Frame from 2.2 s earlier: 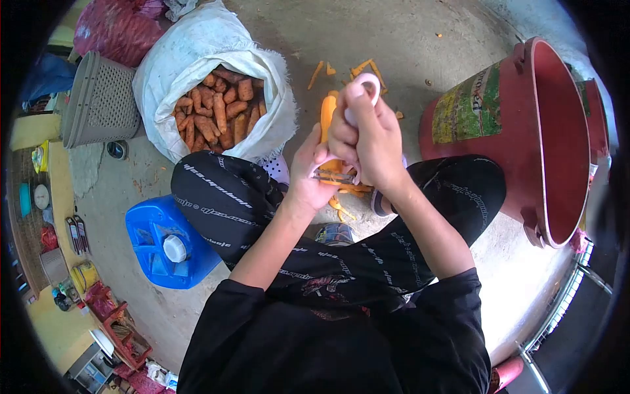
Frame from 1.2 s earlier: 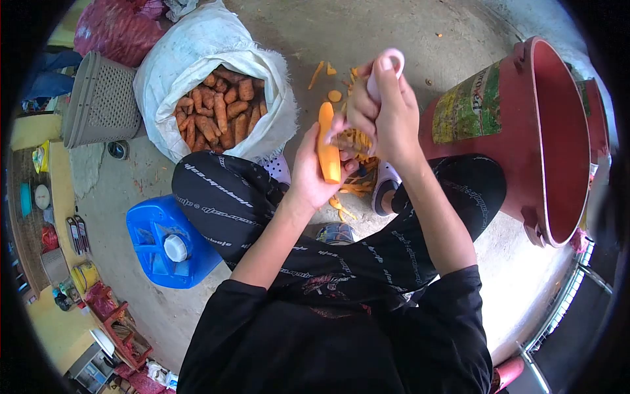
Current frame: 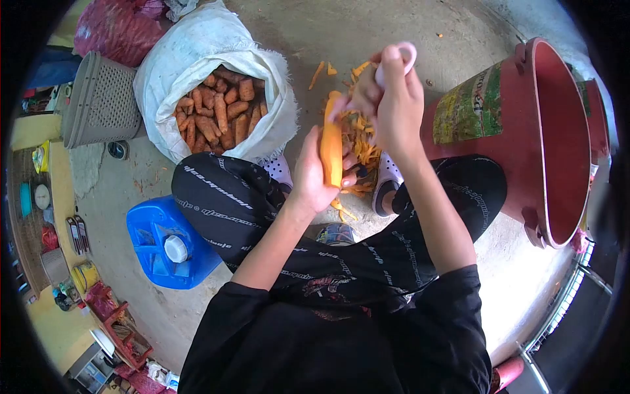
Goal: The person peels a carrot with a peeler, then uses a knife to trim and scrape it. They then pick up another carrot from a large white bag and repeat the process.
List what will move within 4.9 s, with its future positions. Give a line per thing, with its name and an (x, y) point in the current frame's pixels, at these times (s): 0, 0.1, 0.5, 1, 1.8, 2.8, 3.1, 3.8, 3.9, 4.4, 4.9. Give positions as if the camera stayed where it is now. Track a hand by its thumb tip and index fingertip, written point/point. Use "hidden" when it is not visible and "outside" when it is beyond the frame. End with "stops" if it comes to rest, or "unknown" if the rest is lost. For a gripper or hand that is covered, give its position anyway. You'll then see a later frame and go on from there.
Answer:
peeled carrot: (332, 141) (332, 140) (344, 159) (331, 139) (327, 136) (324, 137) (328, 140) (333, 139) (332, 137) (315, 139) (319, 142)
pink peeler: (379, 84) (365, 110) (372, 83) (353, 102) (327, 108) stops
blue-handled knife: hidden hidden hidden hidden hidden (360, 116) (343, 148) (345, 158) (345, 154) (343, 135) (357, 147)
left hand: (317, 128)/(341, 133) (316, 125)/(339, 133) (331, 136)/(356, 140) (329, 122)/(332, 129) (339, 127)/(335, 130) (331, 141)/(317, 144) (329, 146)/(319, 145) (345, 141)/(333, 138) (346, 139)/(334, 135) (309, 123)/(313, 128) (270, 118)/(283, 120)
right hand: (391, 49)/(373, 63) (375, 71)/(357, 89) (389, 46)/(374, 59) (350, 85)/(351, 93) (346, 162)/(348, 155) (358, 124)/(368, 127) (344, 153)/(355, 155) (346, 168)/(350, 166) (347, 162)/(353, 159) (322, 153)/(334, 142) (341, 134)/(337, 151)

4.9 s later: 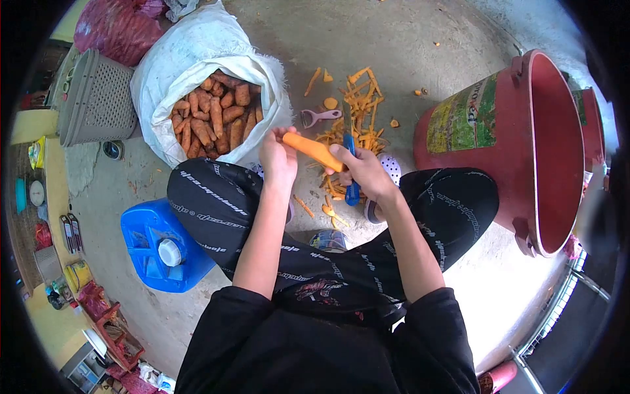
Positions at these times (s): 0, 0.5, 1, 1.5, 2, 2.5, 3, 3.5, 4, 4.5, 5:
peeled carrot: (313, 151) (319, 139) (471, 68) hidden hidden hidden hidden hidden hidden hidden hidden
blue-handled knife: (350, 158) (354, 151) (462, 127) (514, 110) (349, 128) (364, 127) (350, 125) (345, 125) (342, 128) (335, 139) (332, 139)
large tapered carrot: hidden hidden hidden (251, 124) (238, 93) (238, 85) (312, 127) (324, 129) stops
left hand: (266, 125)/(278, 128) (306, 120)/(314, 123) (223, 96)/(227, 95) (252, 134)/(242, 135) (243, 89)/(226, 94) (203, 52)/(228, 56) (332, 131)/(318, 121) (331, 133)/(318, 119) (329, 138)/(320, 123) (332, 138)/(320, 129) (332, 136)/(330, 122)
right hand: (336, 145)/(331, 161) (344, 139)/(336, 158) (480, 89)/(454, 83) (529, 67)/(517, 57) (343, 112)/(341, 121) (357, 122)/(358, 120) (351, 116)/(349, 128) (317, 144)/(353, 127) (314, 147)/(353, 134) (312, 147)/(345, 151) (314, 139)/(344, 147)

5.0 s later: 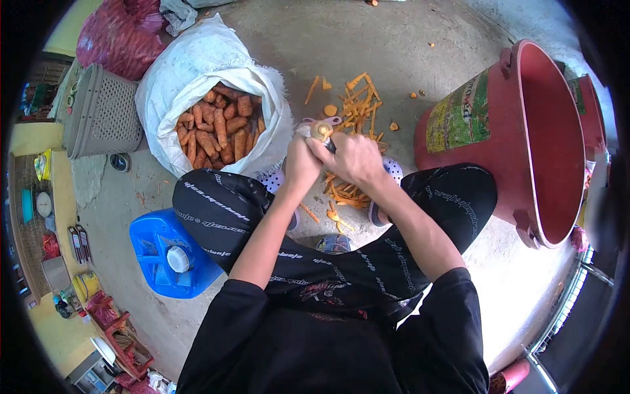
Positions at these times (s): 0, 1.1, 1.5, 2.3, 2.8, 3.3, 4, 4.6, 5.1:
pink peeler: (327, 121) (327, 121) (327, 121) (330, 127) (368, 97) (333, 145) (337, 128) (358, 78) (352, 149)
blue-handled knife: (329, 144) (336, 137) (338, 162) (353, 181) stops
large tapered carrot: (321, 133) (311, 141) (311, 144) (310, 149) (304, 138) (314, 151) (335, 172) (333, 165) (322, 159)
left hand: (329, 140)/(326, 128) (326, 139)/(314, 141) (276, 135)/(300, 130) (302, 142)/(312, 138) (296, 126)/(310, 125) (301, 137)/(314, 152) (326, 155)/(338, 150) (324, 154)/(342, 162) (309, 147)/(333, 145)
right hand: (311, 144)/(342, 151) (329, 131)/(328, 134) (339, 147)/(341, 142) (329, 131)/(335, 129) (372, 69)/(376, 66) (330, 108)/(336, 113) (335, 95)/(342, 99) (352, 60)/(358, 63) (366, 105)/(361, 118)

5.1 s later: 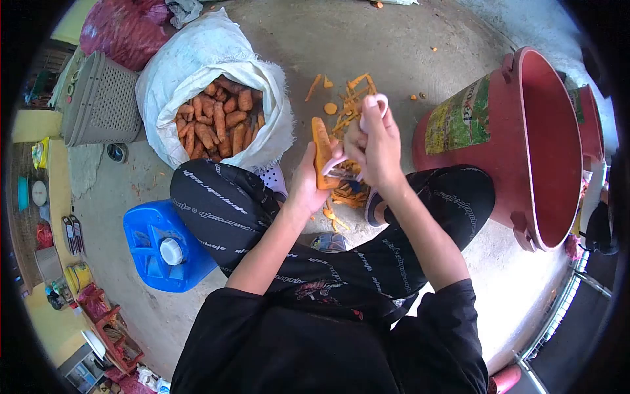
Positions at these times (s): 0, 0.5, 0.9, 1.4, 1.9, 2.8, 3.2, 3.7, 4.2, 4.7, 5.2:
pink peeler: (354, 143) (342, 148) (339, 145) (347, 118) (371, 73) (341, 151) (339, 148) (336, 147) (342, 122) (363, 78) (355, 144)
large tapered carrot: (323, 154) (323, 154) (318, 145) (335, 170) (325, 154) (319, 150) (316, 141) (317, 143) (334, 169) (334, 160) (325, 156)
left hand: (310, 141)/(334, 140) (314, 142)/(317, 163) (308, 141)/(327, 142) (323, 150)/(342, 151) (310, 145)/(330, 149) (312, 146)/(328, 139) (306, 140)/(320, 144) (306, 140)/(324, 147) (323, 155)/(341, 152) (321, 152)/(339, 158) (313, 147)/(334, 147)
right hand: (370, 100)/(364, 113) (352, 106)/(351, 123) (339, 102)/(341, 114) (352, 83)/(353, 93) (372, 49)/(375, 55) (347, 114)/(346, 125) (342, 106)/(344, 119) (334, 105)/(331, 114) (345, 88)/(347, 99) (365, 53)/(367, 59) (371, 99)/(365, 111)

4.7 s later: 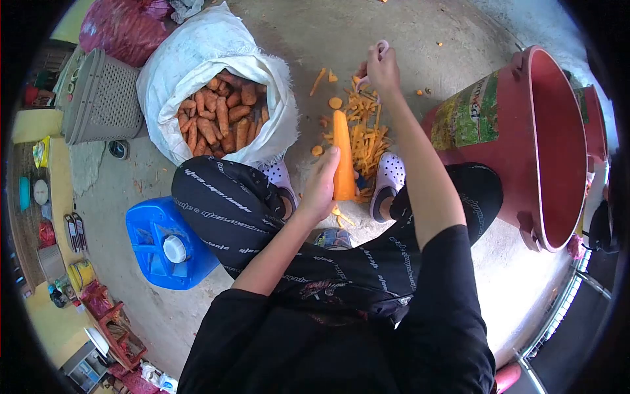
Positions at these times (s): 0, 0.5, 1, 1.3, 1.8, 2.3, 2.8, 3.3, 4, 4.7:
pink peeler: (370, 73) (365, 140) (354, 153) (352, 145) (364, 83) (380, 82) (348, 153) (346, 138) (369, 61) (346, 148)
large tapered carrot: (342, 157) (332, 152) (330, 149) (333, 151) (351, 163) (332, 152) (331, 148) (334, 152) (325, 155) (324, 150)
left hand: (328, 148)/(347, 155) (320, 143)/(341, 143) (324, 145)/(330, 155) (327, 150)/(340, 150) (337, 158)/(355, 158) (321, 144)/(340, 142) (324, 148)/(334, 147) (325, 150)/(339, 149) (323, 144)/(332, 147) (320, 145)/(329, 151)
right hand: (372, 47)/(374, 53) (382, 95)/(375, 107) (367, 111)/(366, 121) (360, 102)/(361, 114) (368, 53)/(368, 60) (379, 52)/(384, 60) (349, 117)/(351, 126) (348, 100)/(352, 108) (363, 62)/(370, 60) (354, 106)/(355, 119)

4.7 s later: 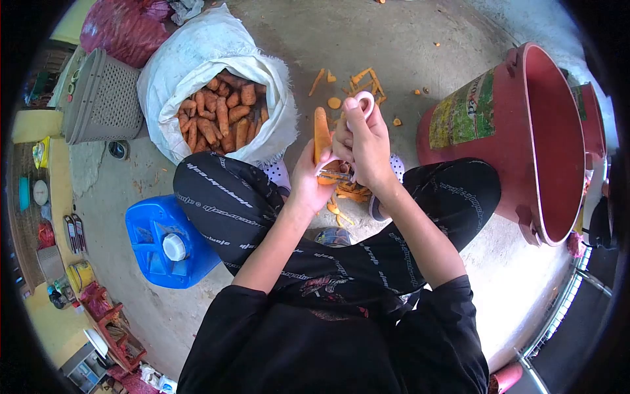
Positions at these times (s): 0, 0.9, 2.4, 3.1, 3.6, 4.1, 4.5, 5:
pink peeler: (345, 141) (349, 100) (351, 143) (339, 139) (337, 137) (355, 87) (370, 72) (361, 139)
large tapered carrot: (323, 145) (338, 159) (326, 143) (325, 141) (327, 144) (345, 160) (340, 146) (326, 141)
left hand: (319, 140)/(328, 145) (325, 149)/(342, 151) (314, 137)/(332, 142) (318, 146)/(329, 143) (318, 144)/(333, 141) (331, 155)/(350, 160) (331, 143)/(349, 147) (317, 141)/(336, 137)
right hand: (352, 100)/(353, 113) (354, 68)/(357, 76) (358, 101)/(359, 111) (338, 95)/(341, 105) (331, 99)/(336, 107) (361, 59)/(362, 66) (368, 55)/(375, 58) (374, 96)/(373, 110)

